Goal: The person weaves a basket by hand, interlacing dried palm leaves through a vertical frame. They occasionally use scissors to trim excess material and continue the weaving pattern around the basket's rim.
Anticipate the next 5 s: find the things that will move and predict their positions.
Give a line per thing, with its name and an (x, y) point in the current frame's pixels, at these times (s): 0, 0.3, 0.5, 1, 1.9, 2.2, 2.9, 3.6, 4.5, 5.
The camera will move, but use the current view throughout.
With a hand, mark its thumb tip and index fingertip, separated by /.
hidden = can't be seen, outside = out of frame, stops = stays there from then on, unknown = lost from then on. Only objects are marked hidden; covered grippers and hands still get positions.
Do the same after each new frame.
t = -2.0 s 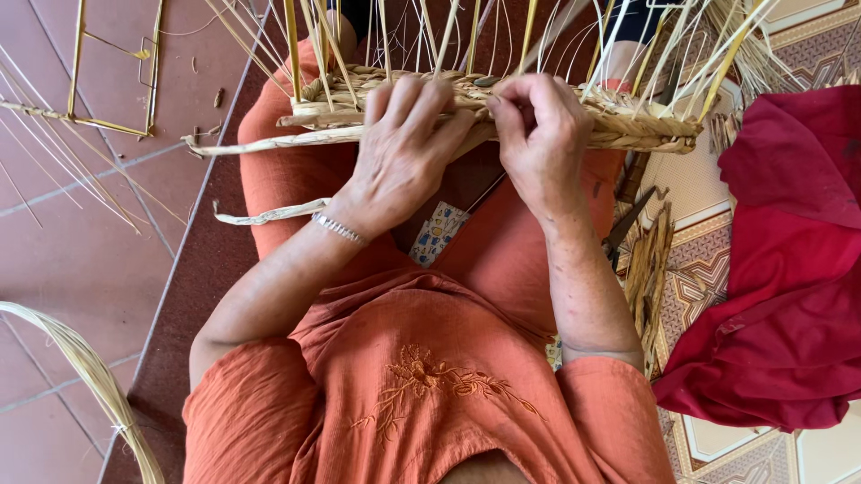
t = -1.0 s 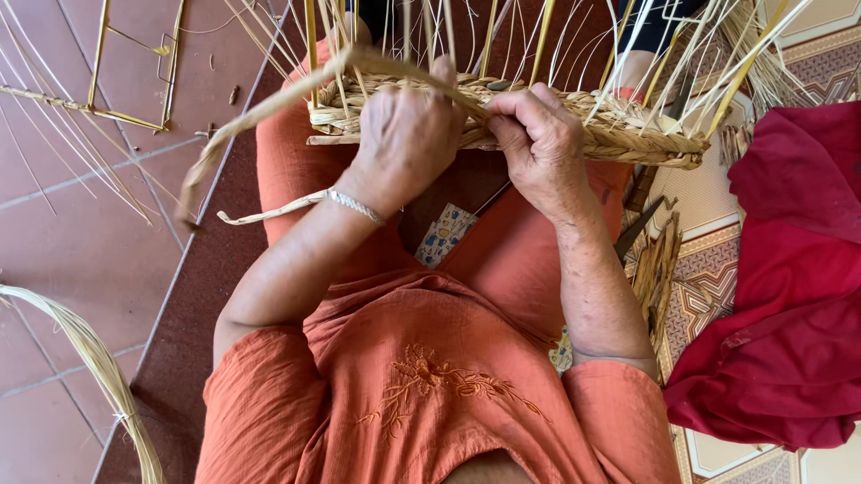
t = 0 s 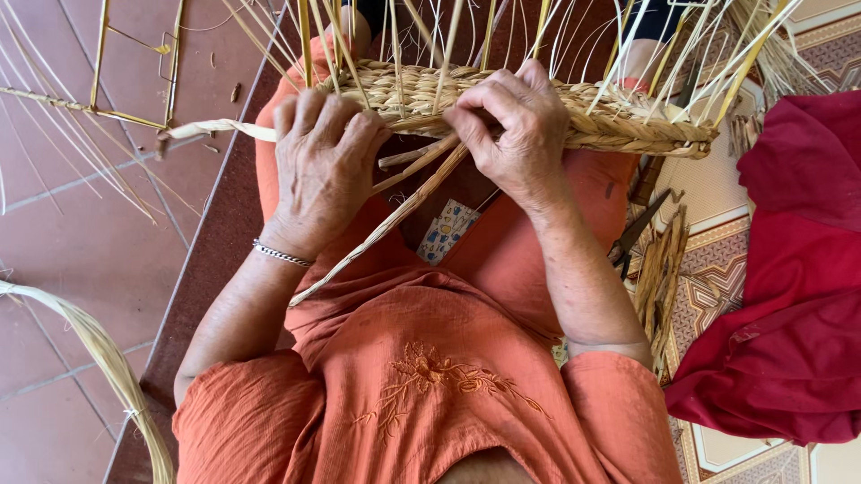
left hand: (389, 132)/(375, 128) (366, 153)/(362, 155) (362, 113)/(351, 112) (395, 142)/(391, 129) (389, 88)/(394, 95) (414, 192)/(415, 152) (397, 138)/(381, 122) (322, 94)/(312, 94) (327, 109)/(366, 103) (371, 141)/(342, 107)
right hand: (446, 106)/(466, 112) (466, 95)/(478, 114) (467, 71)/(475, 86) (455, 119)/(452, 105) (449, 102)/(450, 94) (432, 98)/(437, 98) (439, 79)/(460, 104) (420, 124)/(426, 99) (422, 76)/(423, 78) (402, 94)/(425, 99)

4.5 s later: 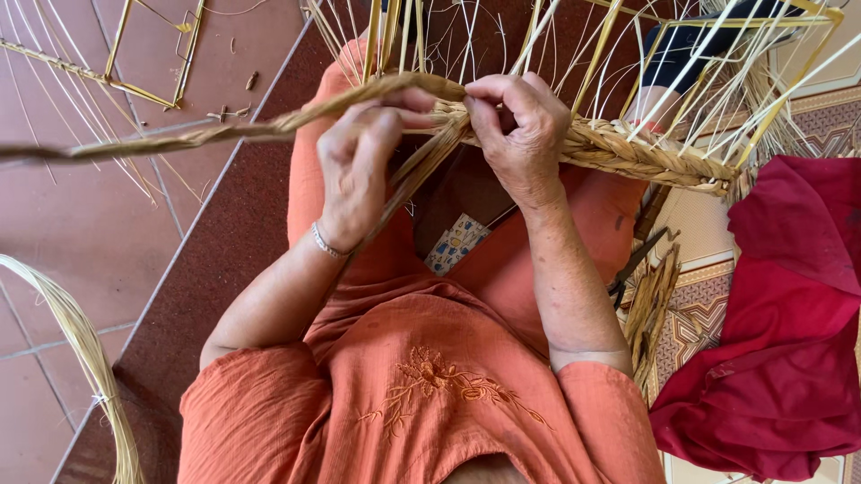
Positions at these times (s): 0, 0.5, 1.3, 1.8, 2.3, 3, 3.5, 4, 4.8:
woven basket with upright frame: (545, 121) (548, 120) (545, 118) (529, 126) (494, 94) (504, 98) (504, 98) (594, 92) (580, 83)
dried palm leaf strip: hidden hidden hidden hidden (645, 299) (635, 289) (534, 274) (472, 231) (323, 130)
left hand: (388, 110)/(425, 109) (413, 146)/(392, 109) (381, 81)/(350, 83) (409, 128)/(382, 133) (383, 117)/(363, 121) (531, 272)/(543, 265) (494, 207)/(513, 208) (135, 101)/(111, 79) (489, 127)/(486, 104)
right hand: (471, 90)/(473, 91) (450, 104)/(469, 112) (714, 188)/(777, 187) (711, 139)/(721, 138) (651, 280)/(653, 279) (640, 286)/(648, 281) (635, 264)/(648, 262) (550, 127)/(556, 102) (505, 113)/(517, 107)

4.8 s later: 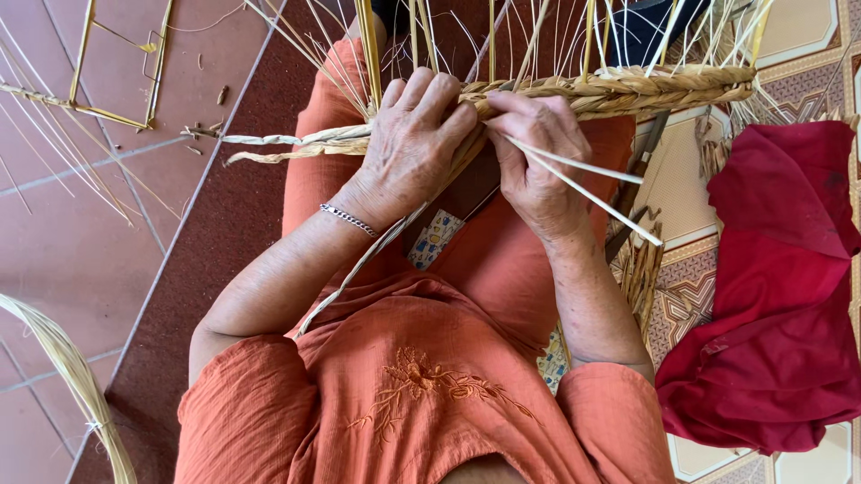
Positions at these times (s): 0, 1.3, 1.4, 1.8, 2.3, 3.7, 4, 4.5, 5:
dried palm leaf strip: (309, 151) (277, 168) (279, 171) (297, 198) (275, 205) hidden hidden hidden hidden
left hand: (471, 135)/(466, 113) (438, 99)/(427, 71) (447, 89)/(429, 71) (467, 181)/(470, 155) (419, 142)/(405, 112) (405, 126)/(408, 112) (375, 111)/(387, 46) (401, 94)/(395, 80) (373, 62)/(378, 55)
right hand: (486, 120)/(496, 114) (473, 138)/(471, 112) (468, 120)/(467, 103) (455, 110)/(457, 97) (447, 119)/(460, 122) (438, 114)/(441, 109) (441, 100)/(440, 94) stops

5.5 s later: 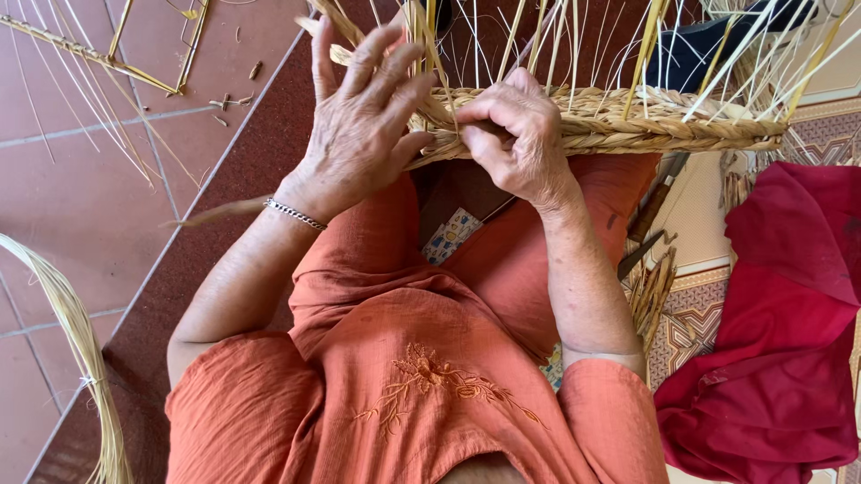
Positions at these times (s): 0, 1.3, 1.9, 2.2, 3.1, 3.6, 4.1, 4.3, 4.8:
woven basket with upright frame: (592, 110) (568, 110) (569, 108) (581, 105) (510, 124) (632, 124) (565, 110) (555, 104) (545, 99)
dried palm leaf strip: hidden hidden hidden hidden (632, 283) (541, 232) (151, 184) (159, 99) (298, 128)
left hand: (423, 130)/(418, 85) (382, 102)/(392, 82) (396, 83)/(398, 67) (367, 103)/(374, 111) (348, 139)/(353, 150) (523, 212)/(538, 189) (113, 79)/(96, 69) (305, 95)/(296, 91) (412, 120)/(402, 112)
right hand: (457, 126)/(464, 123) (435, 113)/(442, 97) (431, 116)/(442, 110) (463, 101)/(457, 88) (630, 296)/(633, 295) (547, 263)/(560, 259) (446, 121)/(441, 110) (441, 105)/(437, 97) (438, 93)/(439, 77)

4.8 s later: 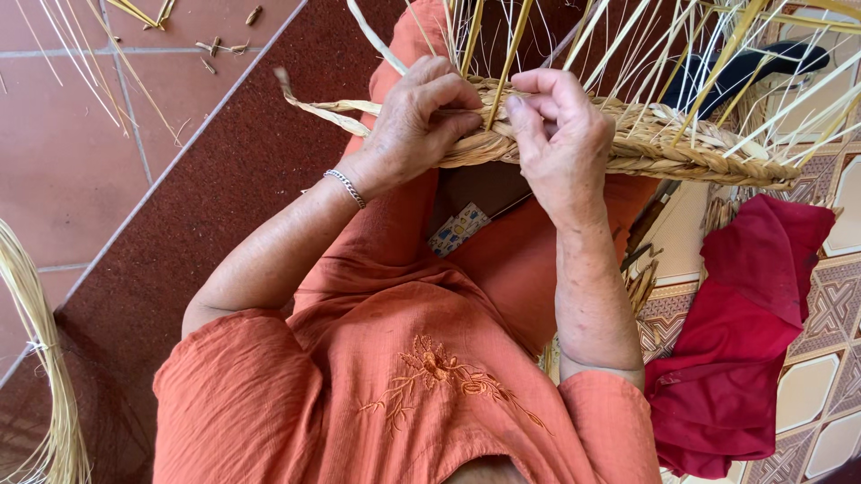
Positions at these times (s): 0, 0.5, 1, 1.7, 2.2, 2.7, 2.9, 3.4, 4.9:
woven basket with upright frame: (619, 124) (619, 118) (610, 116) (622, 116) (591, 69) (541, 47) (522, 86) (537, 95) (519, 89)
dried palm leaf strip: (352, 108) (335, 112) (328, 109) hidden hidden hidden hidden hidden hidden
left hand: (477, 120)/(469, 110) (463, 171)/(455, 135) (444, 157)/(457, 138) (414, 93)/(404, 63) (414, 67)/(411, 45) (373, 43)/outside (413, 73)/(396, 20) (422, 116)/(405, 77) (575, 242)/(603, 195)
right hand: (512, 97)/(518, 81) (500, 114)/(511, 98) (497, 124)/(500, 122) (486, 100)/(505, 92) (717, 14)/(748, 18) (729, 53)/(750, 52) (648, 109)/(660, 93) (628, 131)/(645, 112) (600, 140)/(612, 136)

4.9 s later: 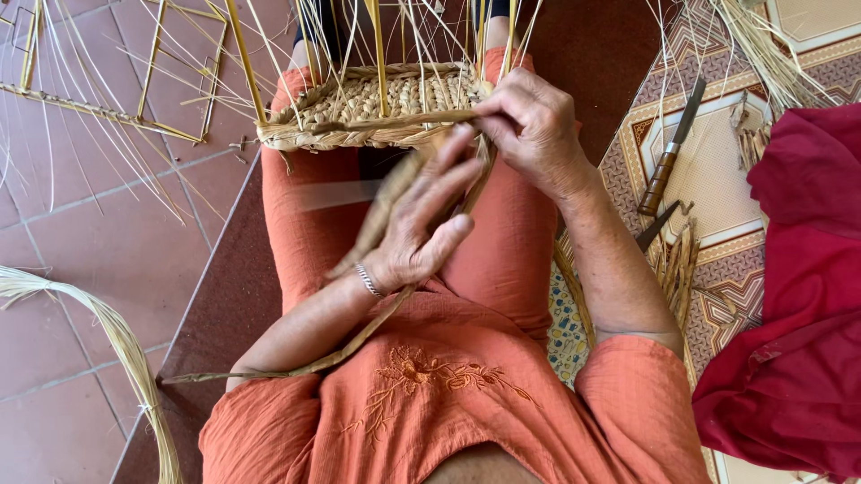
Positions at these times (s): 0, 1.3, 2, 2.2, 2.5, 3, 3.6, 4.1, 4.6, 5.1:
woven basket with upright frame: (383, 101) (370, 100) (374, 100) (375, 102) (382, 103) (375, 103) (383, 106) (377, 105) (370, 104) (366, 104)
left hand: (465, 212)/(471, 160) (430, 154)/(423, 121) (426, 155)/(446, 154) (454, 185)/(450, 139) (400, 131)/(387, 113) (382, 181)/(370, 179) (434, 188)/(433, 174) (363, 144)/(370, 134) (427, 122)/(415, 113) (398, 162)/(407, 129)
right hand: (474, 114)/(476, 106) (466, 137)/(461, 123) (467, 108)/(471, 100) (461, 113)/(461, 112) (454, 135)/(459, 124) (462, 105)/(469, 112) (515, 125)/(519, 123) (434, 161)/(431, 124) (446, 128)/(440, 117) (424, 122)/(423, 120)

